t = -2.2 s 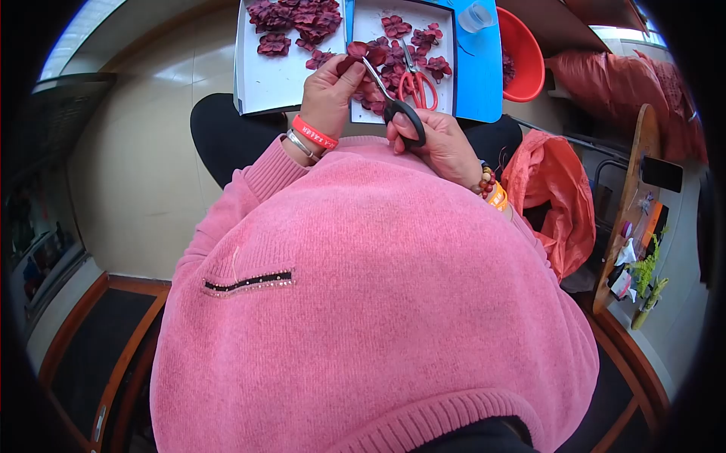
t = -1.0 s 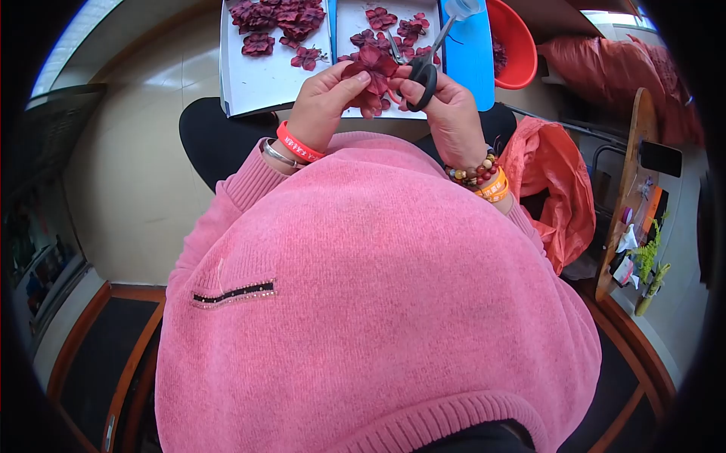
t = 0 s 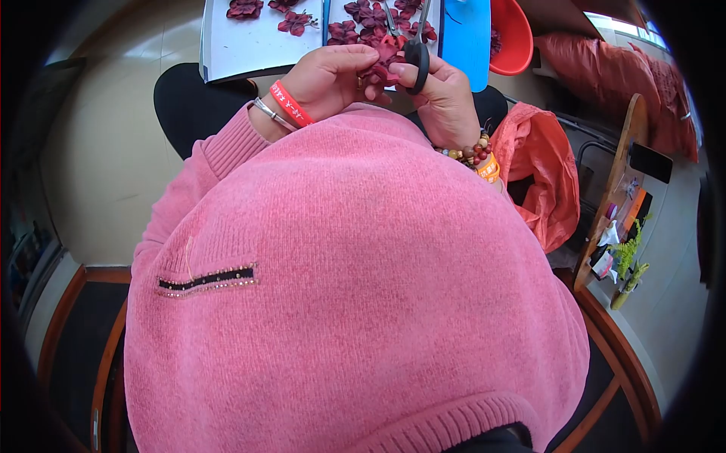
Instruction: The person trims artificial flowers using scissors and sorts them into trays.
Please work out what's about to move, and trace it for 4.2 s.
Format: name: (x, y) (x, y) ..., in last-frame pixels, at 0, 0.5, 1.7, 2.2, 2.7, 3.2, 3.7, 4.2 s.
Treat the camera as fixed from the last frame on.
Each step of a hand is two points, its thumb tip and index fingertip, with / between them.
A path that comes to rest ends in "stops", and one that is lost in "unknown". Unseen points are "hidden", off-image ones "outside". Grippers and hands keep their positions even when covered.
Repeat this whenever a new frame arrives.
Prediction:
black-handled scissors: (419, 52) (427, 47) (457, 60) stops
red-handled scissors: (392, 29) (392, 29) (392, 29) (391, 29) (400, 17) (258, 53) (226, 36) (314, 21)
dark red fabric flower: (383, 63) (389, 63) (245, 11) stops
dark red fabric flower: hidden hidden hidden hidden outside (274, 14) (294, 23) (304, 28)
left hand: (370, 50)/(387, 60) (379, 57)/(386, 57) (236, 16)/(230, 11) (247, 10)/(236, 1) (245, 0)/(246, 1) (269, 16)/(284, 12) (285, 24)/(292, 18) (296, 23)/(305, 17)
right hand: (398, 66)/(399, 58) (407, 65)/(409, 51) (407, 64)/(419, 54) (392, 65)/(409, 54) (388, 68)/(397, 46) (346, 74)/(340, 48) (351, 73)/(348, 44) (359, 53)/(348, 58)

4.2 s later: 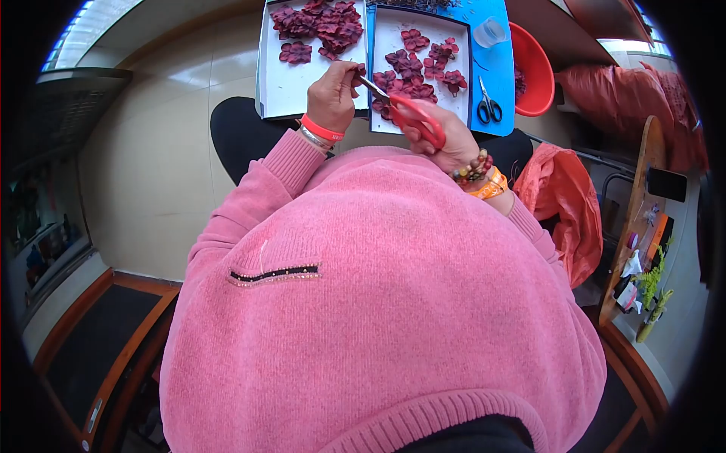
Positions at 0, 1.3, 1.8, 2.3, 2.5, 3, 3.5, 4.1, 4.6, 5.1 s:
red-handled scissors: (403, 109) (157, 174) (222, 227) (240, 197) (232, 211) (230, 223) (178, 103) (462, 113) (460, 128) (474, 155)
dark red fabric flower: (357, 75) (319, 52) hidden hidden hidden hidden hidden hidden (365, 59) (378, 72)
left hand: (351, 70)/(358, 65) (318, 61)/(313, 38) (274, 74)/(268, 64) (260, 60)/(259, 57) (257, 39)/(255, 41) (255, 59)/(274, 49) (295, 21)/(314, 33) (349, 33)/(369, 45) (353, 46)/(372, 61) (372, 59)/(385, 72)
right hand: (405, 101)/(395, 105) (394, 136)/(395, 79) (354, 112)/(329, 84) (348, 96)/(338, 70) (347, 100)/(333, 73) (341, 113)/(311, 88) (366, 96)/(352, 64) (413, 109)/(407, 87) (400, 109)/(398, 93) (430, 109)/(410, 106)

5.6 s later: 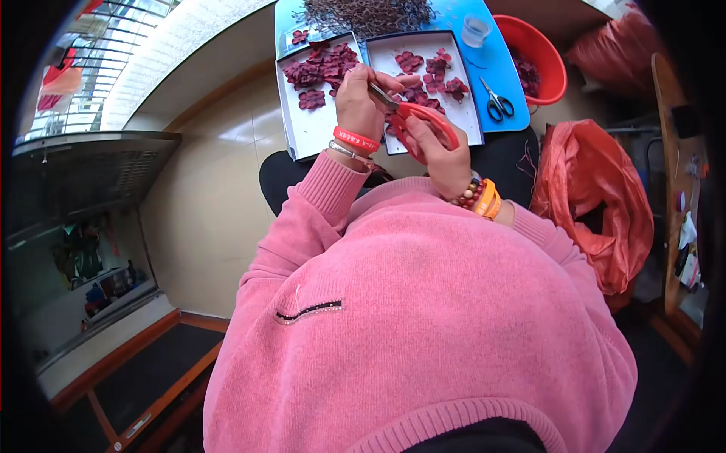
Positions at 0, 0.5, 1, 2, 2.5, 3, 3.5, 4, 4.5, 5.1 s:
red-handled scissors: (414, 116) (385, 115) (403, 115) (386, 124) (390, 112) (379, 108) (388, 128) (392, 120) (381, 123) (378, 127)
dark red fabric flower: (356, 96) (347, 88) (334, 77) (311, 71) (298, 68) (291, 72) hidden hidden hidden hidden
left hand: (357, 66)/(376, 75) (317, 64)/(344, 70) (307, 68)/(343, 45) (302, 64)/(337, 61) (292, 66)/(326, 64) (281, 72)/(305, 55) (249, 75)/(301, 83) (244, 82)/(287, 79) (242, 74)/(284, 75) (232, 89)/(274, 84)
right hand: (412, 122)/(408, 109) (381, 126)/(379, 108) (425, 114)/(403, 107) (408, 104)/(374, 117) (403, 111)/(392, 99) (398, 101)/(372, 99) (385, 141)/(377, 110) (417, 105)/(375, 116) (382, 134)/(381, 104) (379, 139)/(374, 114)

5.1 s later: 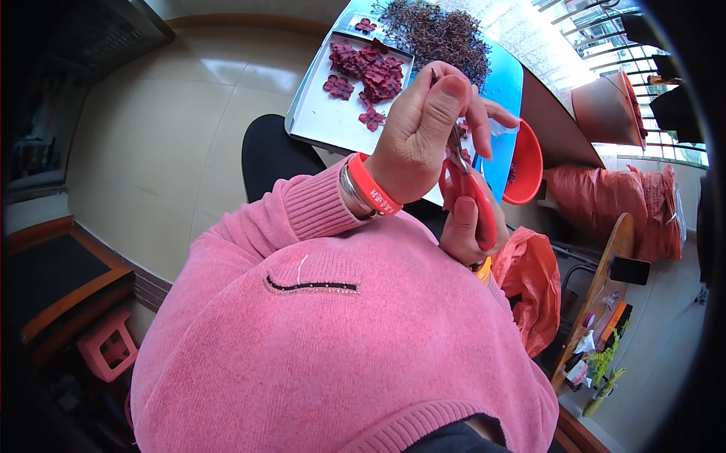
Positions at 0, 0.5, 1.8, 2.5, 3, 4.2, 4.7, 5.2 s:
red-handled scissors: (463, 185) (455, 175) (452, 172) (453, 187) (471, 196) (432, 169) (427, 179) (433, 183)
dark red fabric flower: hidden hidden (417, 113) (367, 87) (346, 87) (388, 126) (391, 122) (395, 127)
left hand: (451, 79)/(468, 108) (448, 82)/(468, 102) (420, 124)/(408, 108) (364, 90)/(363, 94) (346, 95)/(346, 90) (387, 118)/(390, 116) (386, 116)/(391, 113) (390, 125)/(391, 111)
right hand: (461, 196)/(463, 172) (486, 176)/(451, 161) (454, 183)/(447, 167) (466, 191)/(456, 182) (477, 204)/(470, 194) (451, 177)/(430, 164) (442, 185)/(416, 184) (448, 184)/(419, 196)

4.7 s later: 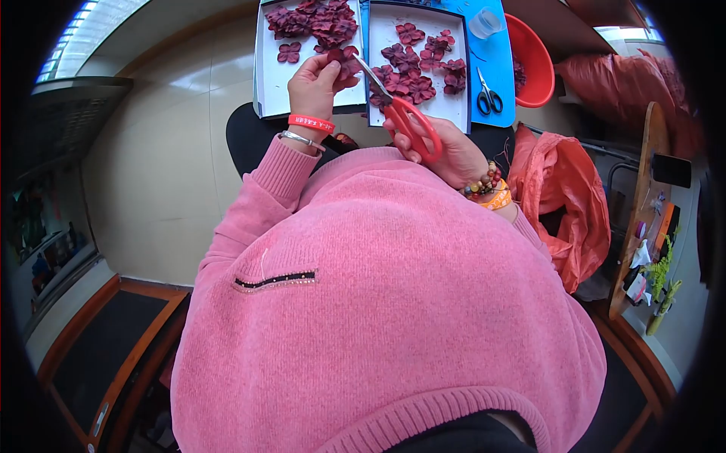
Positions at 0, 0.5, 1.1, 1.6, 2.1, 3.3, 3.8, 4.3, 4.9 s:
dark red fabric flower: (344, 66) (348, 69) (350, 69) (354, 68) (351, 65) (358, 58) (354, 61) (345, 72) (353, 74)
left hand: (335, 61)/(340, 56) (342, 69)/(337, 55) (345, 74)/(341, 54) (346, 74)/(345, 52) (349, 70)/(340, 49) (350, 67)/(350, 55) (343, 61)/(348, 54) (337, 58)/(344, 56) (337, 58)/(346, 54)
right hand: (421, 114)/(393, 122) (426, 111)/(400, 134) (424, 112)/(400, 115) (433, 106)/(403, 111) (428, 109)/(399, 126) (423, 114)/(394, 123) (423, 114)/(394, 123) (417, 121)/(395, 128) (431, 117)/(399, 127)

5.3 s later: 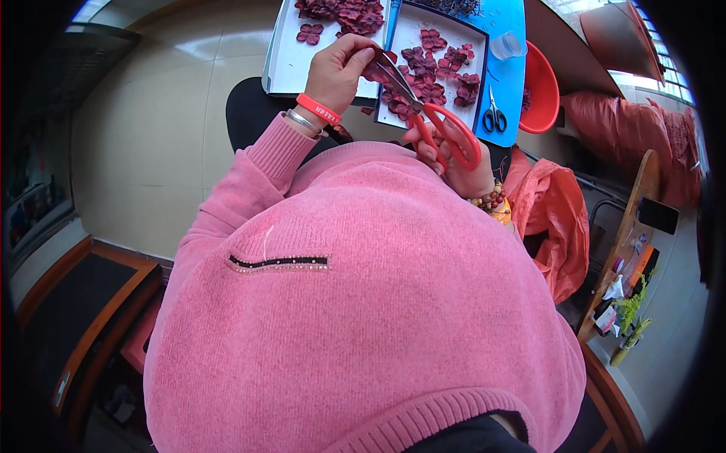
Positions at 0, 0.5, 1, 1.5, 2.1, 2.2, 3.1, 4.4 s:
black-handled scissors: (493, 113) (493, 113) (493, 113) (493, 113) (497, 113) (495, 111) (473, 124) (432, 124)
red-handled scissors: (429, 118) (460, 100) (464, 96) (432, 91) (443, 101) stops
dark red fabric flower: (379, 66) (400, 93) (410, 105) (387, 89) (394, 86) (392, 87) (394, 76) (396, 78)
left hand: (371, 50)/(380, 50) (394, 83)/(406, 64) (395, 93)/(402, 97) (382, 88)/(383, 91) (392, 86)/(391, 88) (391, 86)/(391, 87) (389, 78)/(391, 76) (388, 84)/(393, 77)
right hand: (450, 116)/(417, 123) (421, 112)/(434, 99) (424, 101)/(440, 92) (421, 107)/(437, 103) (499, 120)/(511, 122) (496, 120)/(509, 118) (494, 135)/(446, 137) (439, 122)/(420, 149)

